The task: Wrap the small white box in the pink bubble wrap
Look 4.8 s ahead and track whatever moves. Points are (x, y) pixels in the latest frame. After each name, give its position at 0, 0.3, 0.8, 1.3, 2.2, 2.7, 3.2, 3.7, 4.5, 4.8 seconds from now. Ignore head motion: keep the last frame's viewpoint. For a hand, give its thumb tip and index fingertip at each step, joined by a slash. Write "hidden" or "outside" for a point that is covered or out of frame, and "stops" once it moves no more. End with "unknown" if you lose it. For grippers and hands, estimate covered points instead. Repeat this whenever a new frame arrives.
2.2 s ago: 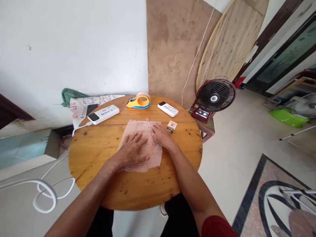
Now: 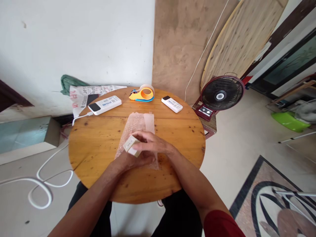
small white box: (132, 146) (151, 129) (132, 142) (146, 128) (144, 135) stops
pink bubble wrap sheet: (139, 140) (138, 140) (140, 140) (142, 140) (138, 139) (139, 139) (141, 139) (140, 140) (144, 136) (145, 132)
left hand: (152, 157)/(151, 144) (154, 158)/(155, 139) (151, 154)/(151, 145) (152, 156)/(156, 139) (140, 149)/(137, 131) (141, 149)/(137, 131) (129, 160)/(133, 148) (132, 162)/(134, 165) (136, 145)/(137, 146) (139, 131)/(142, 131)
right hand: (133, 147)/(130, 140) (149, 125)/(153, 124) (130, 144)/(132, 140) (145, 125)/(146, 124) (146, 141)/(149, 133) (145, 142)/(149, 133) (145, 141)/(149, 133) (146, 142)/(149, 134) (153, 139)/(152, 130) (155, 130)/(158, 136)

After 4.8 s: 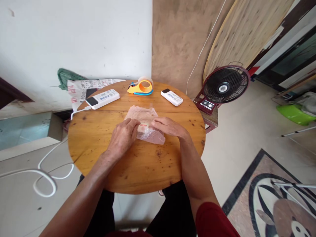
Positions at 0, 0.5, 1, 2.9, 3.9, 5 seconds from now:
left hand: (138, 125)/(140, 124) (143, 123)/(139, 117) (144, 126)/(143, 121) (132, 127)/(127, 123) (136, 128)/(130, 130) (140, 134)/(144, 135)
right hand: (153, 124)/(157, 129) (152, 124)/(154, 128) (151, 127)/(151, 128) (146, 127)/(142, 129) (143, 130)/(141, 128) (145, 129)/(145, 126)

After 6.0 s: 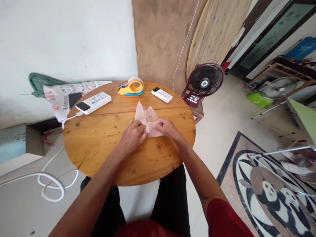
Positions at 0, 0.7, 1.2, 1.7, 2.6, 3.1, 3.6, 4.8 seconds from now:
left hand: (144, 129)/(146, 130) (145, 130)/(148, 130) (144, 131)/(146, 127) (146, 129)/(143, 126) (142, 129)/(144, 128) (141, 130)/(145, 127) (142, 131)/(147, 126) (142, 131)/(149, 123)
right hand: (155, 126)/(156, 127) (155, 123)/(157, 123) (147, 122)/(148, 114) (151, 129)/(148, 115) (154, 122)/(147, 115) (148, 115)/(147, 117) (151, 111)/(147, 112) (145, 113)/(147, 115)

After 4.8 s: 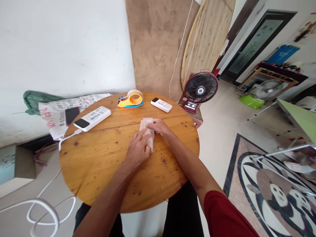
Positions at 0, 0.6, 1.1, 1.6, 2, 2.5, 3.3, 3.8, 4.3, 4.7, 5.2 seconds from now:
small white box: hidden hidden hidden hidden hidden (145, 145) (146, 143) (146, 138) (146, 140) stops
pink bubble wrap sheet: (147, 132) (147, 133) (146, 133) (145, 131) (146, 142) (145, 145) (146, 142) (146, 138) (145, 140) stops
left hand: (145, 145)/(152, 136) (146, 145)/(152, 138) (145, 145)/(149, 139) (145, 143)/(147, 137) (146, 143)/(140, 130) (142, 151)/(144, 143) (148, 142)/(145, 142) (151, 139)/(148, 131) (149, 139)/(147, 134) (148, 138)/(147, 136) (151, 140)/(150, 134)
right hand: (146, 126)/(148, 127) (149, 122)/(150, 127) (148, 124)/(150, 126) (147, 124)/(149, 124) (152, 140)/(148, 139) (153, 149)/(147, 149) (152, 140)/(150, 139) (149, 134)/(147, 133) (149, 139)/(144, 136) (149, 137)/(146, 141) (148, 132)/(145, 134)

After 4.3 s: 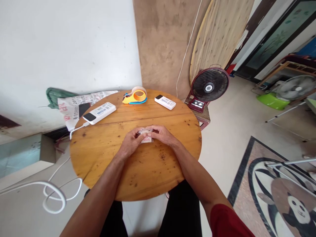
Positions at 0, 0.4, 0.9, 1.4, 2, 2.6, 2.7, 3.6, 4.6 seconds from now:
left hand: (148, 134)/(148, 130) (147, 134)/(148, 132) (149, 136)/(150, 130) (147, 135)/(150, 130) (146, 136)/(146, 129) (146, 135)/(144, 127) (145, 135)/(145, 126) (140, 133)/(138, 127) (144, 133)/(140, 125)
right hand: (147, 134)/(144, 132) (148, 133)/(146, 136) (148, 128)/(146, 129) (148, 134)/(143, 132) (153, 128)/(149, 127) (149, 134)/(145, 135) (149, 133)/(145, 134) (155, 127)/(152, 125) (146, 123)/(146, 121)

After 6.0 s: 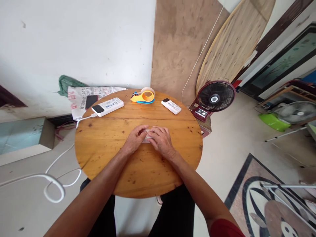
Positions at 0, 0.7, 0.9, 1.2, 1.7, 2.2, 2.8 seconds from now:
left hand: (147, 132)/(148, 127) (148, 134)/(151, 133) (148, 133)/(150, 132) (149, 134)/(150, 129) (151, 135)/(152, 132) (153, 136)/(154, 133) (138, 125)/(138, 123)
right hand: (147, 138)/(147, 136) (150, 139)/(151, 129) (150, 139)/(150, 132) (151, 136)/(151, 130) (151, 138)/(150, 130) (152, 136)/(151, 129) (172, 123)/(170, 122)

